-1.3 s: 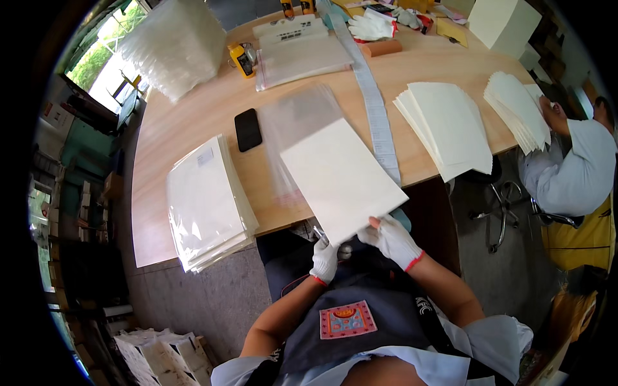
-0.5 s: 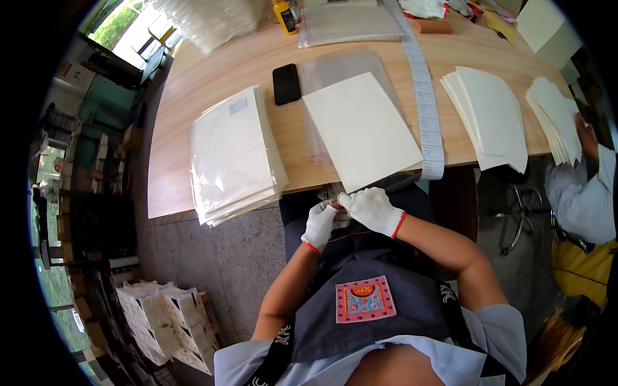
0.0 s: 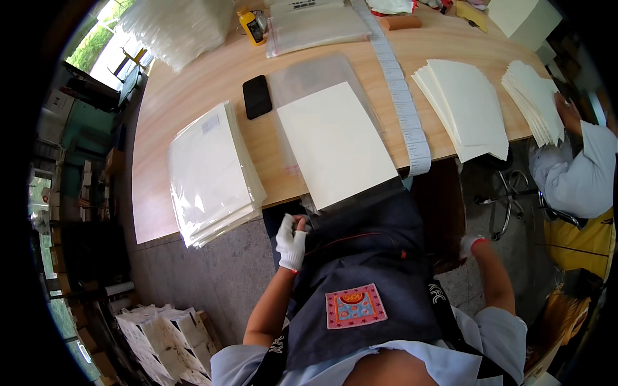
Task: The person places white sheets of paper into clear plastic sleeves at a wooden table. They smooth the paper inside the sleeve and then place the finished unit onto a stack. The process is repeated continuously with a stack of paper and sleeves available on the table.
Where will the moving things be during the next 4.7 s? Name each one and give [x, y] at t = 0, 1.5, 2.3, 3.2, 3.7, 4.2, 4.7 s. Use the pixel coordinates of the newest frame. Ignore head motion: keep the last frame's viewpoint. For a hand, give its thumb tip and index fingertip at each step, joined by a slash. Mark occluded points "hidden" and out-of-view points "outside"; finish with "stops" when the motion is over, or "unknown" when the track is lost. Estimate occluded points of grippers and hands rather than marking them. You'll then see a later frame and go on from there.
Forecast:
white paper sheet in clear sleeve: [337, 145] [331, 149] [332, 147] [325, 179] [197, 171] [209, 171] [209, 171]
small label sticker: hidden hidden hidden [336, 131] [205, 116] [213, 124] [213, 124]
left hand: [306, 220]/[307, 219] [386, 206]/[384, 193] [317, 206]/[318, 206] [305, 230]/[307, 220] [189, 227]/[182, 217] [191, 228]/[164, 222] [273, 192]/[270, 181]
right hand: [458, 231]/[460, 231] [422, 186]/[426, 174] [417, 165]/[418, 164] [395, 171]/[406, 174] [256, 177]/[266, 182] [452, 206]/[452, 197] [467, 147]/[460, 148]

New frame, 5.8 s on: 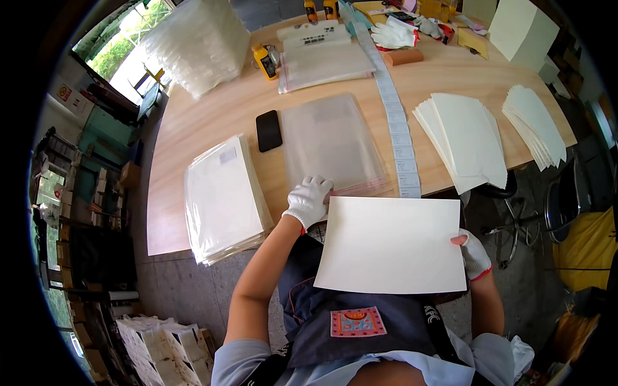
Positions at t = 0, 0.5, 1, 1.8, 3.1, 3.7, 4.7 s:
white paper sheet: [391, 244] [393, 209] [378, 206] [339, 171] [338, 175] [341, 178] [336, 189]
clear plastic sleeve: [332, 148] [328, 147] [334, 154] [339, 174] [338, 178] [341, 180] [336, 189]
left hand: [323, 197]/[328, 187] [309, 193]/[314, 186] [329, 197]/[319, 190] [325, 236]/[329, 237] [319, 240]/[324, 244] [318, 241]/[322, 250] [302, 239]/[296, 245]
right hand: [453, 239]/[437, 230] [443, 240]/[434, 230] [419, 240]/[412, 235] [351, 237]/[347, 238] [331, 245]/[333, 240] [466, 260]/[467, 260] [396, 209]/[403, 210]

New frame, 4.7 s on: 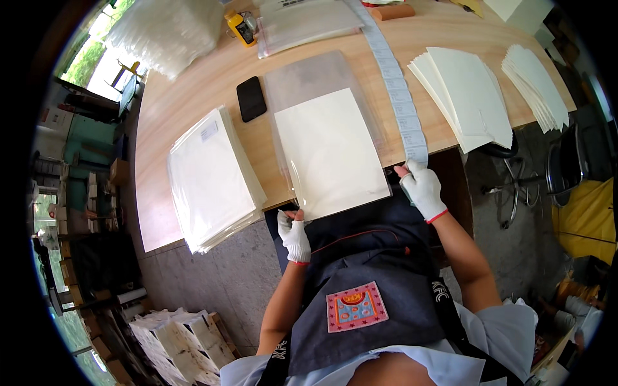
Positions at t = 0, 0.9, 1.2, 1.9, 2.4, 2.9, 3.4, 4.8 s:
white paper sheet: [331, 152] [328, 152] [329, 152] [324, 152] [324, 152] [324, 152] [332, 184] [217, 171]
clear plastic sleeve: [331, 152] [328, 152] [329, 152] [324, 152] [324, 152] [324, 152] [332, 184] [217, 171]
long strip of labels: [398, 92] [398, 92] [398, 92] [405, 101] [405, 109] [390, 84] stops
small label sticker: hidden hidden hidden hidden hidden hidden [337, 145] [207, 134]
left hand: [299, 210]/[294, 218] [293, 209]/[288, 213] [295, 209]/[291, 214] [328, 217]/[332, 214] [405, 196]/[407, 195] [403, 200]/[403, 200] [313, 248]/[313, 247] [209, 233]/[198, 217]
right hand: [398, 170]/[405, 172] [447, 179]/[447, 179] [437, 207]/[441, 204] [417, 180]/[418, 178] [441, 202]/[449, 191] [437, 203]/[441, 199] [346, 137]/[349, 138] [425, 133]/[425, 126]

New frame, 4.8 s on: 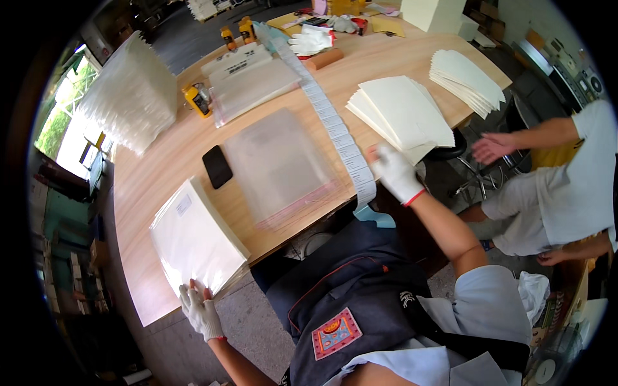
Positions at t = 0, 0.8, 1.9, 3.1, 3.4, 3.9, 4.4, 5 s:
left hand: [203, 297]/[188, 284] [292, 247]/[286, 227] [290, 227]/[281, 212] stops
right hand: [371, 160]/[370, 154] [418, 237]/[421, 236] [438, 248]/[438, 240] [392, 215]/[388, 213] [381, 216]/[379, 218] [378, 220]/[376, 223] [377, 223]/[376, 224] [384, 216]/[384, 215]

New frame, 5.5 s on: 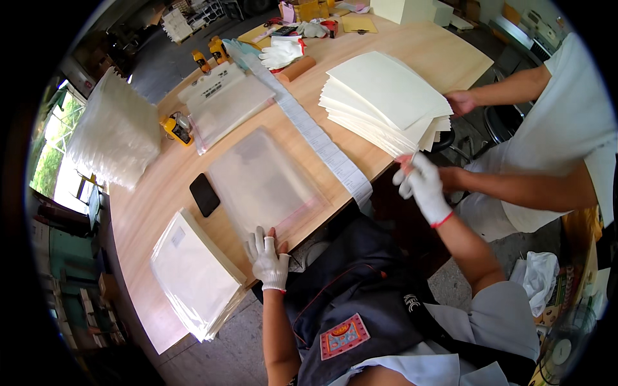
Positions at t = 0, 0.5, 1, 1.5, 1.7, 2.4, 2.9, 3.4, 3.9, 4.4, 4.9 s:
white paper sheet: [384, 89] [388, 91] [395, 112] [374, 133] [347, 236] [327, 220] [310, 209] [281, 201] [282, 201] [289, 203] [281, 211]
clear plastic sleeve: [266, 186] [266, 186] [266, 186] [266, 183] [263, 182] [265, 192] [309, 206] [284, 202] [285, 202] [290, 206] [281, 211]
left hand: [284, 244]/[272, 233] [286, 245]/[274, 233] [290, 243]/[277, 229] [280, 237]/[276, 224] [275, 232]/[273, 224] [286, 239]/[261, 235] [319, 254]/[321, 249] [300, 267]/[307, 265] [297, 267]/[303, 268] [291, 283]/[283, 280] [285, 269]/[281, 274]
right hand: [405, 165]/[399, 164] [406, 125]/[404, 132] [426, 143]/[414, 152] [432, 146]/[425, 140] [407, 200]/[393, 201] [383, 226]/[378, 232] [356, 229]/[352, 229] [323, 255]/[320, 255] [309, 266]/[308, 262] [425, 236]/[427, 230] [337, 214]/[347, 210]

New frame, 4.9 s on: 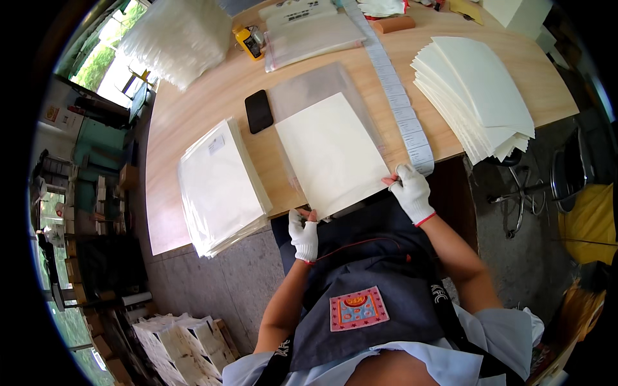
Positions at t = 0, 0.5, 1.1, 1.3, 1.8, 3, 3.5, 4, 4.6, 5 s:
white paper sheet: [332, 154] [330, 155] [330, 155] [330, 155] [337, 182] [219, 182] [215, 190] stops
clear plastic sleeve: [332, 154] [330, 155] [330, 155] [330, 155] [337, 182] [219, 182] [215, 190] stops
white paper sheet: [483, 82] [483, 82] [483, 82] [483, 82] [483, 82] [483, 82] [481, 79] [482, 81] [479, 101] [480, 95]
long strip of labels: [398, 98] [404, 98] [414, 92] [393, 94] [388, 87] stops
small label sticker: hidden hidden hidden hidden [337, 142] [212, 146] stops
left hand: [314, 213]/[308, 216] [335, 219]/[343, 217] [404, 194]/[407, 195] [383, 204]/[388, 205] [317, 243]/[317, 244] [209, 245]/[198, 233] [183, 243]/[150, 237] [415, 176]/[428, 147] [336, 176]/[334, 158] [321, 166]/[321, 155]
right hand: [387, 180]/[398, 180] [429, 181]/[435, 174] [429, 211]/[439, 207] [423, 195]/[428, 190] [345, 134]/[344, 132] [265, 191]/[276, 190] [484, 128]/[488, 122] [485, 117]/[490, 119] [522, 146]/[509, 152] [518, 147]/[515, 136]

